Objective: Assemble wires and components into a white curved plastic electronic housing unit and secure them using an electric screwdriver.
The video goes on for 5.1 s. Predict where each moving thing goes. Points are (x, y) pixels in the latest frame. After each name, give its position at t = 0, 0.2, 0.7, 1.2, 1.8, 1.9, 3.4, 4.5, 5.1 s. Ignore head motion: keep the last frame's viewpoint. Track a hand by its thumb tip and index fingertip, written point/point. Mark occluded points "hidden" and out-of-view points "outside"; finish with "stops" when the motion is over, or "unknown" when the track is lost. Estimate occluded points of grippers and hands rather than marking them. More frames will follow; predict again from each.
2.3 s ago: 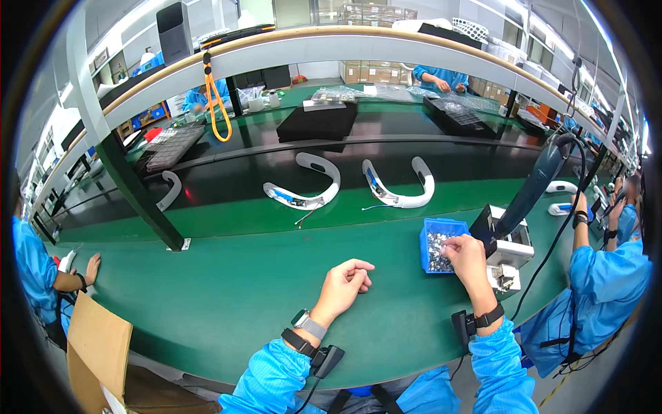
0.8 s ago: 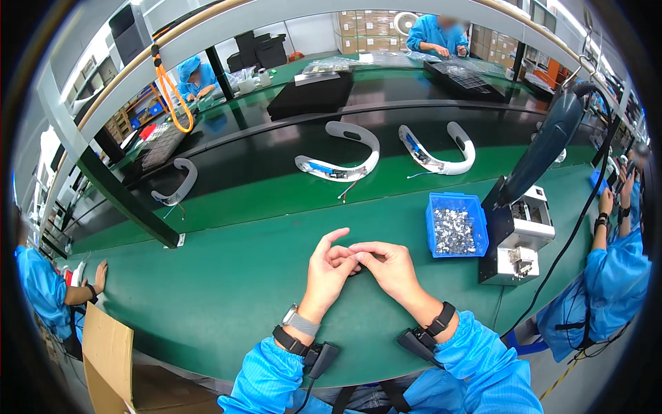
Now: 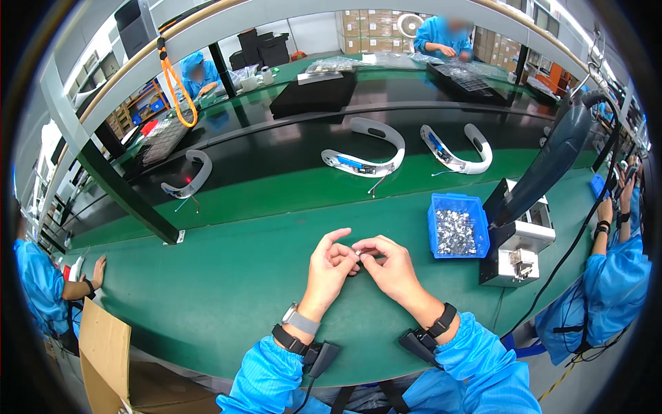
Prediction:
white curved plastic housing: (195, 184) (195, 184) (195, 184) (195, 184) (195, 184) (195, 184) (237, 172) (159, 293) (131, 325)
small metal clip: (358, 253) (355, 256) (346, 254) (337, 258) (327, 256) (324, 256) (306, 262) (291, 291) (281, 322)
left hand: (356, 255)/(349, 232) (353, 257)/(347, 234) (342, 255)/(340, 234) (335, 256)/(333, 237) (326, 258)/(325, 241) (324, 259)/(323, 242) (245, 185)/(232, 174) (271, 295)/(279, 273) (293, 332)/(300, 291)
right hand: (364, 253)/(357, 245) (361, 255)/(356, 251) (350, 254)/(348, 249) (341, 259)/(339, 253) (331, 257)/(331, 252) (329, 257)/(329, 251) (308, 259)/(310, 259) (296, 291)/(298, 290) (295, 328)/(285, 323)

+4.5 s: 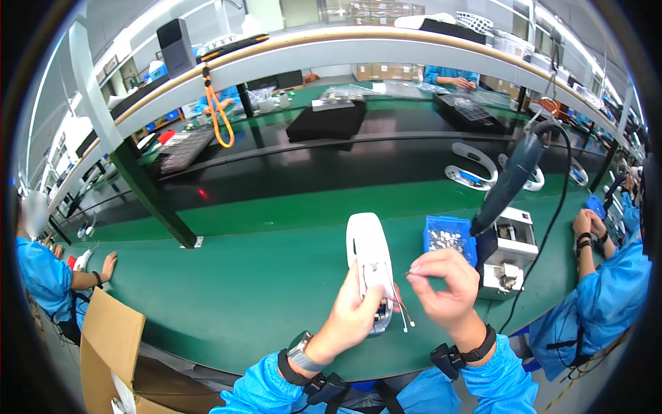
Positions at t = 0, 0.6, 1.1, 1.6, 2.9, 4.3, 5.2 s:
white curved plastic housing: (369, 254) (363, 284) (370, 282) (379, 280) (442, 260) (444, 253) (438, 260)
dark electric screwdriver: (512, 178) (512, 178) (512, 178) (512, 178) (569, 231) (555, 235) (518, 197)
small metal clip: (409, 272) (395, 304) (394, 306) (392, 305) hidden hidden hidden
left hand: (377, 283)/(383, 263) (398, 315)/(400, 279) (385, 304)/(398, 284) (383, 301)/(400, 290) (409, 277)/(423, 274) (422, 271)/(434, 264) (426, 273)/(439, 268)
right hand: (410, 273)/(419, 269) (405, 309)/(407, 300) (404, 314)/(404, 303) (400, 316)/(403, 303) (553, 219)/(560, 201) (588, 219)/(552, 193) (592, 197)/(477, 150)

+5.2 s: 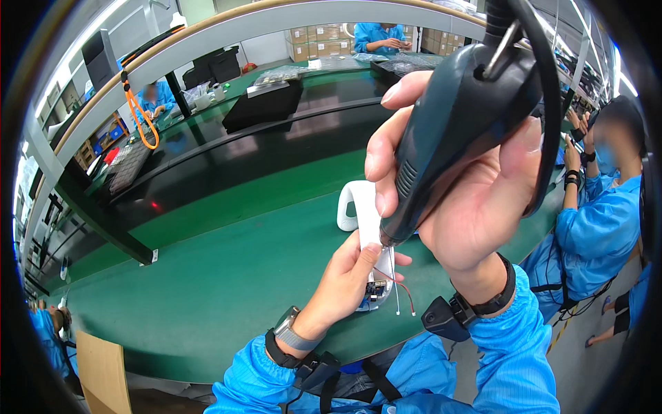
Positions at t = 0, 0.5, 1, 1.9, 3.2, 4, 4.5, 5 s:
white curved plastic housing: (368, 223) (373, 235) (380, 241) (388, 249) (388, 241) (407, 208) (418, 205) (374, 219)
dark electric screwdriver: (455, 129) (434, 135) (389, 125) (365, 135) (443, 134) (523, 203) (519, 201) (528, 167)
left hand: (375, 240)/(391, 233) (379, 241)/(392, 236) (378, 240)/(391, 236) (375, 241)/(391, 241) (378, 238)/(393, 239) (367, 245)/(382, 245) (371, 244)/(385, 243) (398, 261)/(399, 240)
right hand: (554, 121)/(395, 86) (491, 121)/(353, 127) (469, 85)/(341, 102) (480, 98)/(378, 118) (518, 144)/(365, 146) (558, 214)/(511, 178) (553, 211)/(506, 181) (596, 151)/(526, 109)

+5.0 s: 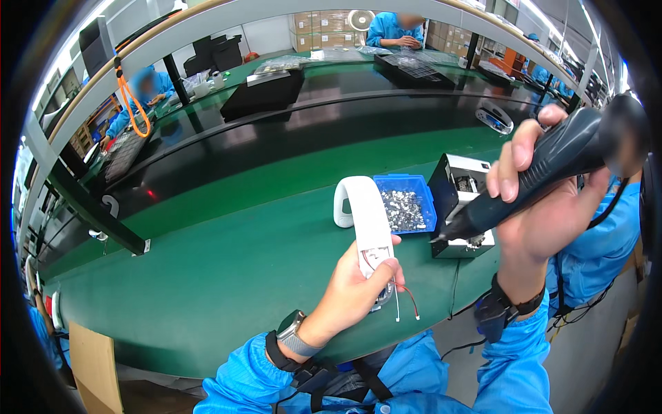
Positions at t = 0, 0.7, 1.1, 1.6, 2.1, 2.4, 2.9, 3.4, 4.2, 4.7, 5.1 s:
white curved plastic housing: (369, 219) (325, 225) (332, 219) (371, 192) (294, 171) (299, 153) stops
dark electric screwdriver: (538, 171) (457, 162) (441, 151) (527, 131) (447, 115) stops
left hand: (393, 261)/(395, 239) (399, 260)/(399, 246) (404, 260)/(404, 242) (374, 219)/(375, 220) (275, 182)/(276, 173) (326, 223)/(331, 214) (324, 245)/(331, 241) (312, 237)/(311, 229) (310, 237)/(307, 227) (307, 238)/(307, 229) (304, 240)/(304, 230)
right hand: (609, 160)/(539, 109) (588, 154)/(440, 91) (572, 138)/(400, 100) (582, 118)/(506, 71) (445, 223)/(442, 215) (397, 217)/(398, 215) (404, 209)/(405, 207) (318, 228)/(315, 225) (317, 238)/(316, 232) (313, 241)/(314, 235) (311, 241)/(310, 236)

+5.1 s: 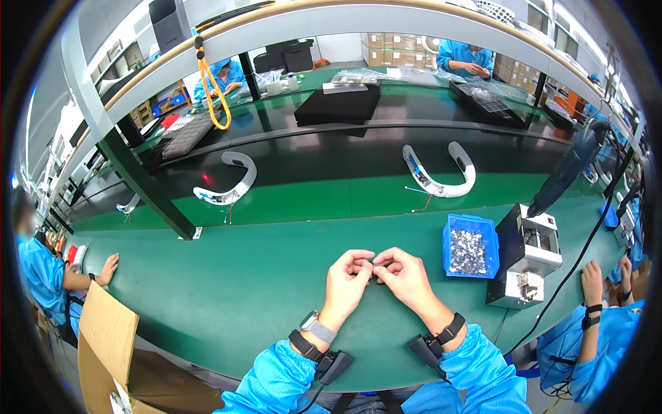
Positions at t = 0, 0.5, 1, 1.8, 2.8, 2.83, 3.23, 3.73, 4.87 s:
white curved plastic housing: (236, 191) (236, 191) (236, 191) (236, 191) (236, 191) (236, 191) (236, 191) (236, 191) (393, 270)
small metal clip: (371, 264) (371, 264) (371, 264) (372, 264) (368, 264) (368, 264) (372, 265) (375, 264) (442, 279)
left hand: (370, 266)/(371, 256) (369, 264)/(370, 256) (370, 264)/(371, 257) (369, 264)/(372, 256) (368, 263)/(369, 257) (367, 264)/(369, 257) (369, 265)/(370, 257) (358, 232)/(354, 218) (394, 289)/(400, 266)
right hand: (377, 268)/(377, 262) (376, 269)/(375, 263) (375, 269)/(376, 262) (376, 269)/(377, 263) (374, 268)/(375, 262) (373, 268)/(374, 262) (374, 269)/(376, 263) (376, 266)/(377, 264) (446, 281)/(454, 277)

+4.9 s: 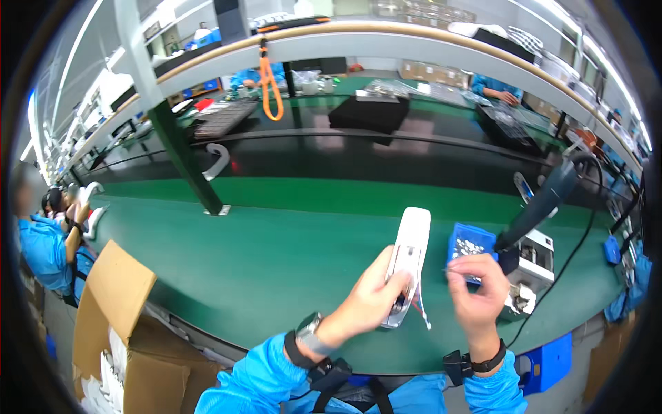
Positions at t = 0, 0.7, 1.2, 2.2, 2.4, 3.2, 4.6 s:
white curved plastic housing: (410, 252) (437, 274) (441, 275) (461, 267) (464, 266) (466, 264) (457, 271)
dark electric screwdriver: (541, 205) (541, 205) (541, 205) (578, 278) (575, 287) (571, 284) (573, 266)
small metal clip: (448, 270) (437, 310) hidden hidden hidden hidden hidden
left hand: (407, 272)/(415, 255) (428, 313)/(442, 290) (431, 307)/(444, 303) (437, 286)/(449, 291) (439, 286)/(452, 291) (441, 286)/(454, 290) (445, 287)/(455, 296)
right hand: (451, 272)/(458, 269) (445, 319)/(449, 311) (456, 319)/(464, 301) (571, 262)/(580, 254) (565, 272)/(575, 266) (566, 271)/(575, 263) (620, 267)/(529, 192)

